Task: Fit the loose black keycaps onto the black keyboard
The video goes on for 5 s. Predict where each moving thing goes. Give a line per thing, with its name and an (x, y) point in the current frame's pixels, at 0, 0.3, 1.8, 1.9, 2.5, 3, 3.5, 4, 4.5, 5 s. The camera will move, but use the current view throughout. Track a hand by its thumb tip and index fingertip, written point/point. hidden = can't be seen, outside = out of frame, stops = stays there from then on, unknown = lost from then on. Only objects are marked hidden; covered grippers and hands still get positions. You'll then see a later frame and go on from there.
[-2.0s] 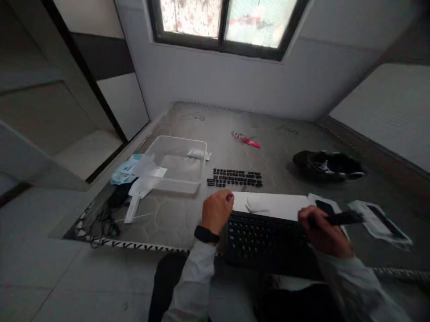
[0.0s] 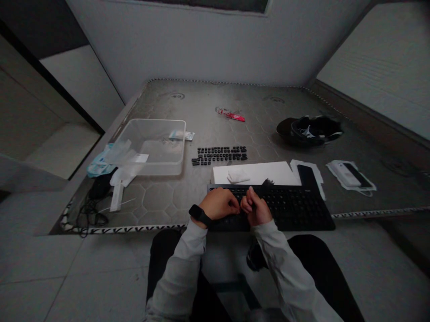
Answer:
black multi-tool: (262, 191) (273, 195) hidden (263, 220) (266, 226) (264, 202) (262, 207) (263, 205) (262, 204) (257, 194)
black keycap: hidden hidden hidden hidden hidden (233, 183) (244, 184) (245, 188) (243, 189) (240, 188)
left hand: (238, 211)/(240, 211) (238, 211)/(240, 211) (240, 210)/(242, 207) (240, 210)/(242, 207) (239, 208)/(242, 209) (237, 184)/(236, 185) (244, 184)/(243, 184) (245, 188)/(241, 189) (244, 189)/(242, 190) (241, 187)/(239, 189)
right hand: (251, 187)/(251, 205) (260, 191)/(258, 208) unknown

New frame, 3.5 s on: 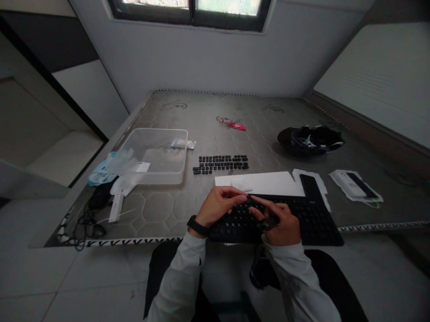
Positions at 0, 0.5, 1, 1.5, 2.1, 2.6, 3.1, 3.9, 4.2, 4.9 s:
black multi-tool: (267, 222) (268, 220) (267, 218) (261, 207) (233, 181) (214, 164) (218, 161) (215, 166) (215, 165) (219, 161)
black keycap: (248, 197) (249, 201) (247, 202) (244, 201) (224, 186) (206, 178) (217, 170) stops
left hand: (248, 197)/(247, 197) (249, 202)/(245, 202) (248, 202)/(246, 202) (245, 200)/(243, 201) (223, 184)/(223, 184) (204, 178)/(205, 178) (201, 181)/(202, 184) stops
right hand: (252, 207)/(253, 198) (251, 208)/(252, 200) (250, 209)/(252, 202) (249, 204)/(249, 199) (226, 187)/(226, 183) (208, 180)/(208, 177) (219, 170)/(219, 169) (217, 173)/(217, 171) (217, 173)/(217, 171) (217, 166)/(220, 167)

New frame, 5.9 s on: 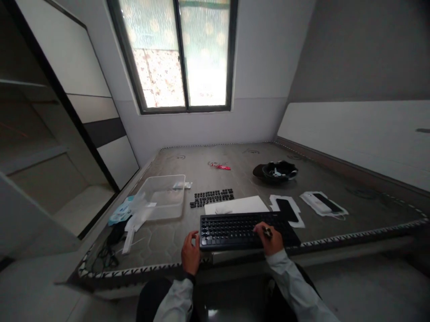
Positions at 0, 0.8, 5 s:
black multi-tool: (267, 233) (258, 244) (241, 224)
left hand: (198, 235)/(199, 231) (213, 258)/(214, 242) (225, 239)/(230, 235)
right hand: (255, 225)/(253, 232) (262, 233)/(255, 240) (231, 222)/(234, 232)

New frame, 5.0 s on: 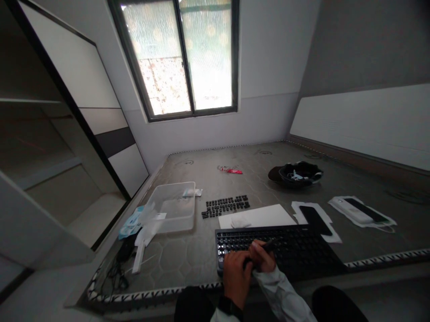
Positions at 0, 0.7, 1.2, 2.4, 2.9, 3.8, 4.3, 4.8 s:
black multi-tool: (267, 246) (276, 240) (266, 237) (270, 247) (254, 248) (242, 249) (231, 200) (226, 201)
black keycap: hidden hidden (242, 256) (239, 255) (229, 252) (229, 251) (229, 210) (226, 211)
left hand: (249, 264)/(254, 259) (249, 258)/(249, 253) (240, 257)/(240, 253) (242, 257)/(239, 255) (224, 253)/(231, 250) (220, 249)/(228, 251) (210, 240)/(215, 243) (214, 239)/(218, 242)
right hand: (255, 244)/(259, 255) (262, 235)/(265, 252) (250, 234)/(253, 249) (253, 240)/(255, 257) (240, 248)/(246, 255) (238, 250)/(235, 249) (228, 210)/(229, 209) (229, 211)/(228, 210)

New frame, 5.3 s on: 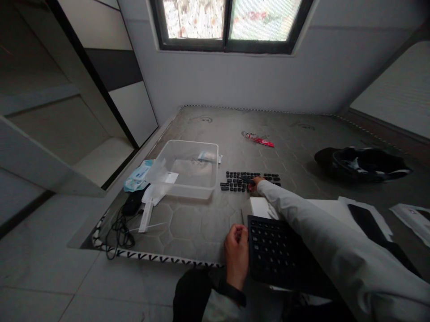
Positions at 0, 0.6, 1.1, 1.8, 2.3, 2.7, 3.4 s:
black multi-tool: (247, 180) (246, 181) (246, 181) (307, 189) outside (388, 268) (366, 255)
left hand: (245, 228)/(248, 231) (245, 228)/(248, 232) (245, 228)/(249, 233) (253, 244)/(248, 236) (252, 256)/(246, 243) (254, 269)/(247, 252) (252, 265)/(248, 250)
right hand: (252, 191)/(251, 190) (249, 189)/(249, 188) (252, 189)/(249, 186) (306, 196)/(302, 193) outside/(394, 276) (371, 250)/(352, 265) (351, 253)/(335, 261)

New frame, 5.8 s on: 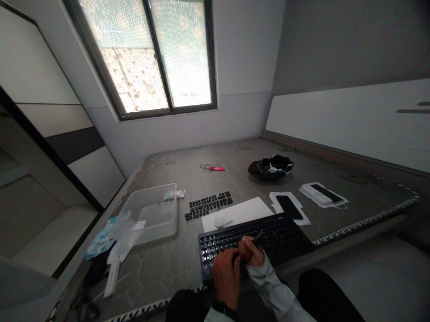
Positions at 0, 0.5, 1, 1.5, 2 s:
black multi-tool: (257, 240) (249, 239) (233, 247) (226, 255) (224, 244)
black keycap: hidden (228, 249) (216, 257) (211, 261) (213, 258)
left hand: (237, 258)/(241, 256) (226, 255)/(228, 247) (216, 261)/(214, 254) (211, 265)/(211, 258) (213, 261)/(213, 255)
right hand: (245, 239)/(248, 253) (236, 235)/(241, 248) (221, 251)/(222, 253) (214, 264)/(214, 258) (214, 257)/(217, 253)

